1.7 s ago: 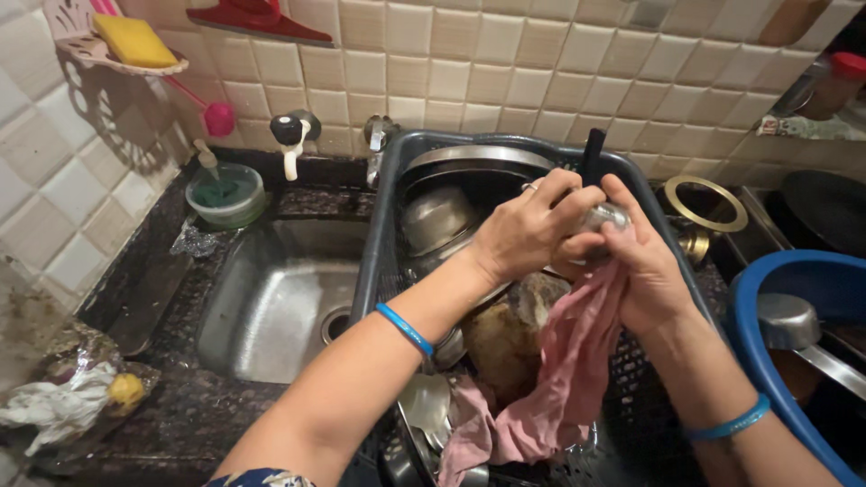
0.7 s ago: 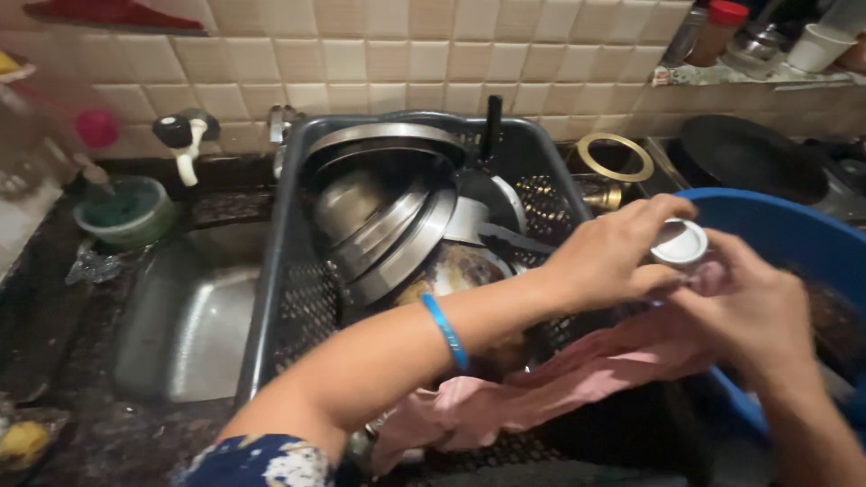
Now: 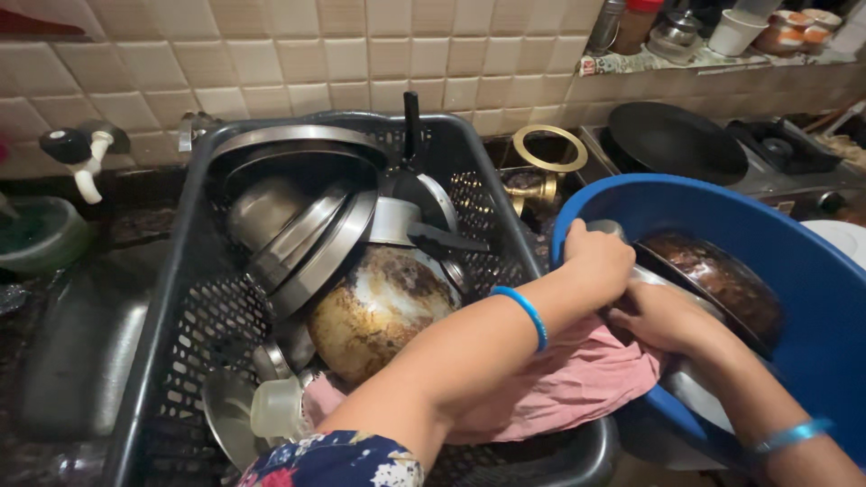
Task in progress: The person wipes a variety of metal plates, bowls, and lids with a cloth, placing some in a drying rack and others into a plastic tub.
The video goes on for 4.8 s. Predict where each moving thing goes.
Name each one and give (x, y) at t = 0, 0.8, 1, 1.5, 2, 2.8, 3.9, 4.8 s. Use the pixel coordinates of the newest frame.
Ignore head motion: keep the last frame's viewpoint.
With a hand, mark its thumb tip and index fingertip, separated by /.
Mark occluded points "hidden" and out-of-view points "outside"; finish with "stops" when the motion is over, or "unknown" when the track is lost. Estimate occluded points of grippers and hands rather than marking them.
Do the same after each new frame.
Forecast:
pink cloth: (575, 379) (416, 348) (352, 325) (437, 320) (480, 308) (454, 304) (395, 348) (422, 334)
small steel cup: (605, 235) hidden hidden hidden (574, 266) stops
small round steel lid: (455, 275) hidden hidden hidden hidden (411, 251) (347, 241) (366, 213)
left hand: (610, 280)/(610, 273) (449, 281)/(469, 267) (364, 230)/(385, 219) (429, 251)/(432, 251) (475, 258)/(462, 257) (441, 282)/(431, 249) (338, 194)/(359, 198) (389, 269)/(394, 253)
right hand: (607, 318)/(607, 297) (420, 200)/(404, 177) (318, 263)/(297, 204) (474, 229)/(472, 222) (477, 241)/(471, 226) (464, 219)/(471, 180) (368, 284)/(365, 233) (455, 200)/(425, 200)

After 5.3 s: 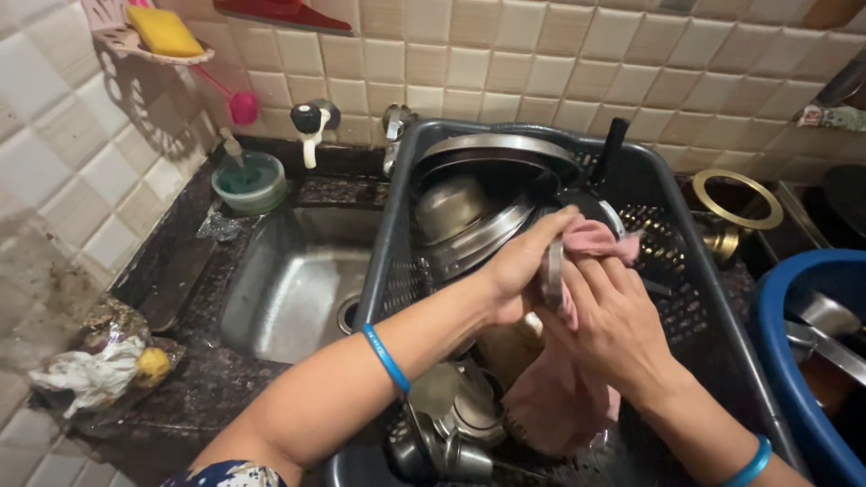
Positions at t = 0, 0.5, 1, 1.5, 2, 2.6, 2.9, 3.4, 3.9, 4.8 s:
pink cloth: (566, 372) (619, 373) (765, 440) (758, 439) (638, 306) (568, 348) (567, 348) (576, 346) (656, 237) (622, 284)
small round steel lid: (553, 275) (627, 258) outside (835, 343) (828, 332) stops
large steel plate: (498, 154) (498, 154) (498, 154) (498, 154) (498, 154) (498, 154) (514, 156) (572, 66) (626, 197) (602, 183)
left hand: (571, 214)/(604, 241) (650, 286)/(637, 219) (865, 369)/(862, 293) (819, 348)/(834, 317) (607, 226)/(629, 215) (494, 187)/(492, 183) (507, 158)/(511, 125) (479, 75)/(494, 59) (527, 142)/(547, 149) (546, 132)/(525, 81)
right hand: (546, 314)/(561, 265) (647, 302)/(641, 281) (838, 404)/outside (831, 394)/(854, 357) (639, 269)/(630, 222) (546, 314)/(539, 284) (546, 338)/(531, 301) (568, 355)/(539, 318) (634, 247)/(639, 204) (596, 304)/(595, 281)

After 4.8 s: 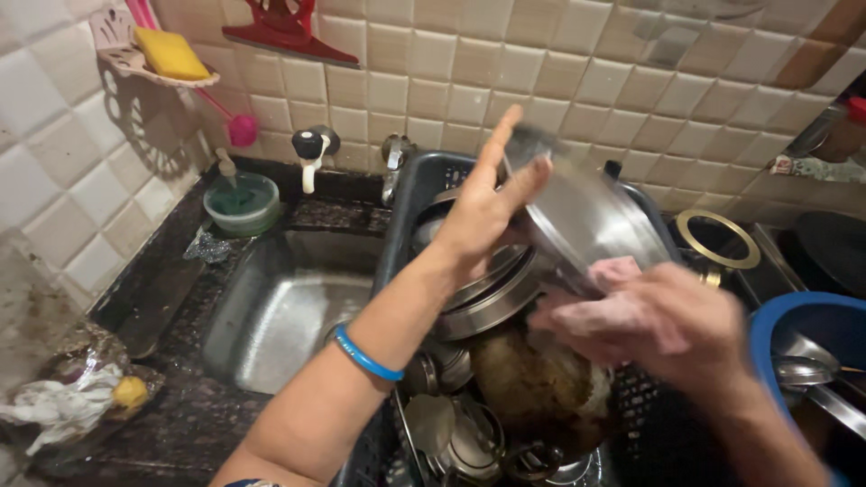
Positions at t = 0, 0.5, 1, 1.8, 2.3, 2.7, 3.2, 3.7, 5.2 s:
pink cloth: (609, 314) (597, 243) (623, 273) (863, 397) (768, 424) (854, 457) outside outside (606, 349)
large steel plate: (589, 216) (618, 189) (656, 153) (689, 320) (673, 297) (854, 340) outside outside outside
medium shiny steel plate: (444, 206) (444, 206) (444, 206) (444, 206) (444, 206) (444, 206) (444, 206) (444, 206) (568, 234)
left hand: (539, 168)/(520, 119) (616, 268)/(610, 242) (512, 162)/(543, 161) (634, 393)/(637, 368) (601, 304)/(611, 302) (852, 346)/outside (858, 398)/outside (818, 418)/(855, 397) (515, 212)/(506, 168)
right hand: (585, 332)/(584, 310) (616, 248)/(649, 191) (567, 315)/(586, 275) (803, 395)/(794, 350) (763, 372)/(768, 340) (857, 471)/outside outside outside (616, 338)/(597, 299)

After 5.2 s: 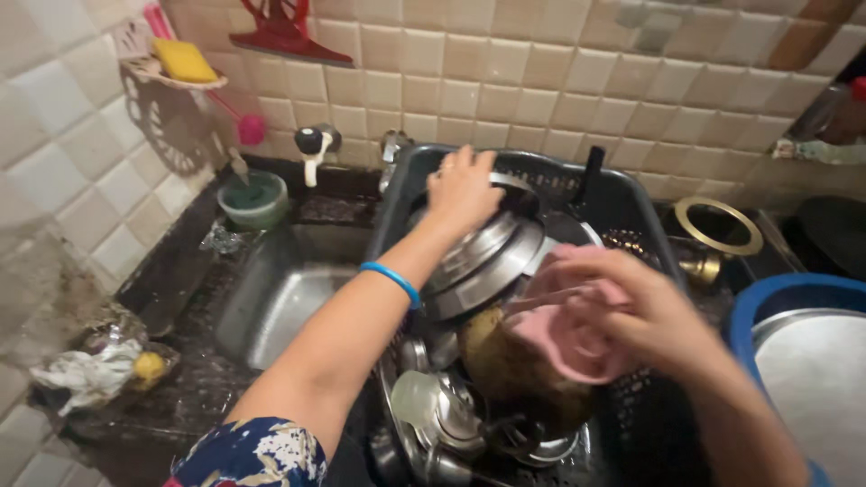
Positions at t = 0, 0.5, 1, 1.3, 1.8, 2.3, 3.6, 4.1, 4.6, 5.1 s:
pink cloth: (568, 318) (535, 324) (544, 326) (638, 235) (571, 264) (642, 307) (722, 209) (673, 391) outside outside
medium shiny steel plate: (498, 193) (486, 194) (517, 159) (554, 187) (588, 259) (565, 228) (604, 188) (617, 200) outside outside
left hand: (498, 198)/(490, 157) (461, 180)/(469, 178) (461, 136)/(480, 128) (478, 137)/(489, 154) (500, 174)/(516, 214) (491, 175)/(507, 147) (496, 174)/(505, 185) (503, 178)/(525, 184) (840, 251)/(830, 257) outside
right hand: (577, 306)/(561, 271) (556, 312)/(553, 252) (569, 317)/(557, 261) (634, 254)/(694, 195) (534, 238)/(559, 204) (601, 306)/(591, 283) (715, 172)/(737, 143) (699, 340)/(682, 342) outside outside

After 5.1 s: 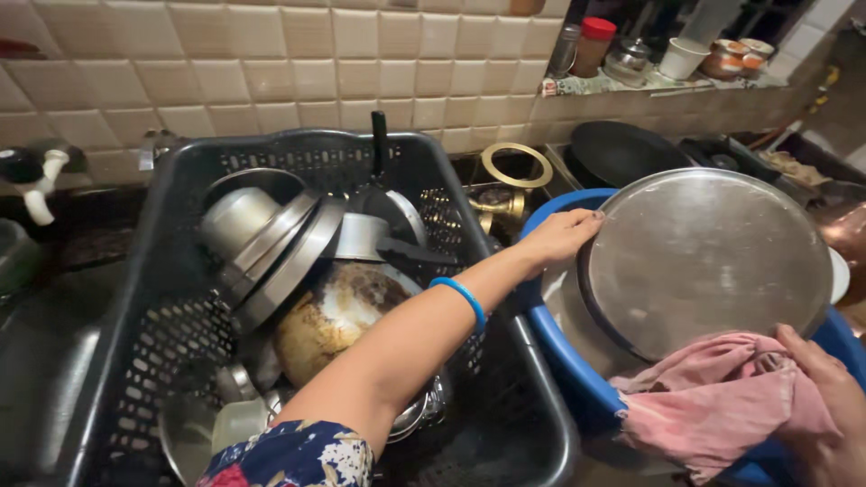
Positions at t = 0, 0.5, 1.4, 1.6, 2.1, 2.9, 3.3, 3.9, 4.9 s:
pink cloth: (717, 399) (732, 399) (799, 384) (812, 369) (764, 341) (739, 477) outside hidden hidden
large steel plate: (582, 311) (597, 301) (698, 217) (718, 129) (494, 271) (447, 314) outside outside hidden
medium shiny steel plate: (706, 268) (728, 276) (816, 213) (839, 204) (744, 98) (538, 355) outside hidden hidden
left hand: (606, 214)/(606, 221) (588, 229)/(570, 212) (642, 177)/(624, 177) (637, 143)/(602, 122) (511, 313)/(527, 311) (387, 484)/(348, 486) outside unknown
right hand: (789, 331)/(768, 341) (804, 334)/(782, 347) (835, 356)/(806, 358) (828, 358)/(805, 357) (716, 325)/(739, 311) (645, 443)/(744, 410) outside unknown

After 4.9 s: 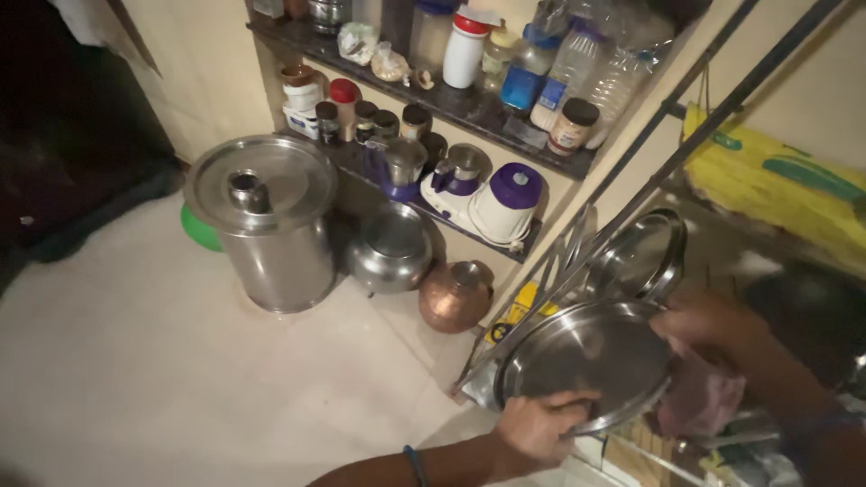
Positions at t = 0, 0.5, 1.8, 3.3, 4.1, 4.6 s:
pink cloth: (700, 390) (668, 310) (478, 357) hidden hidden hidden
medium shiny steel plate: (639, 264) (616, 325) hidden hidden hidden hidden
left hand: (572, 434)/(578, 417) (616, 380)/(612, 365) (477, 382)/(480, 375) unknown
right hand: (662, 323)/(665, 325) (636, 262)/(642, 265) (469, 316)/(449, 326) unknown

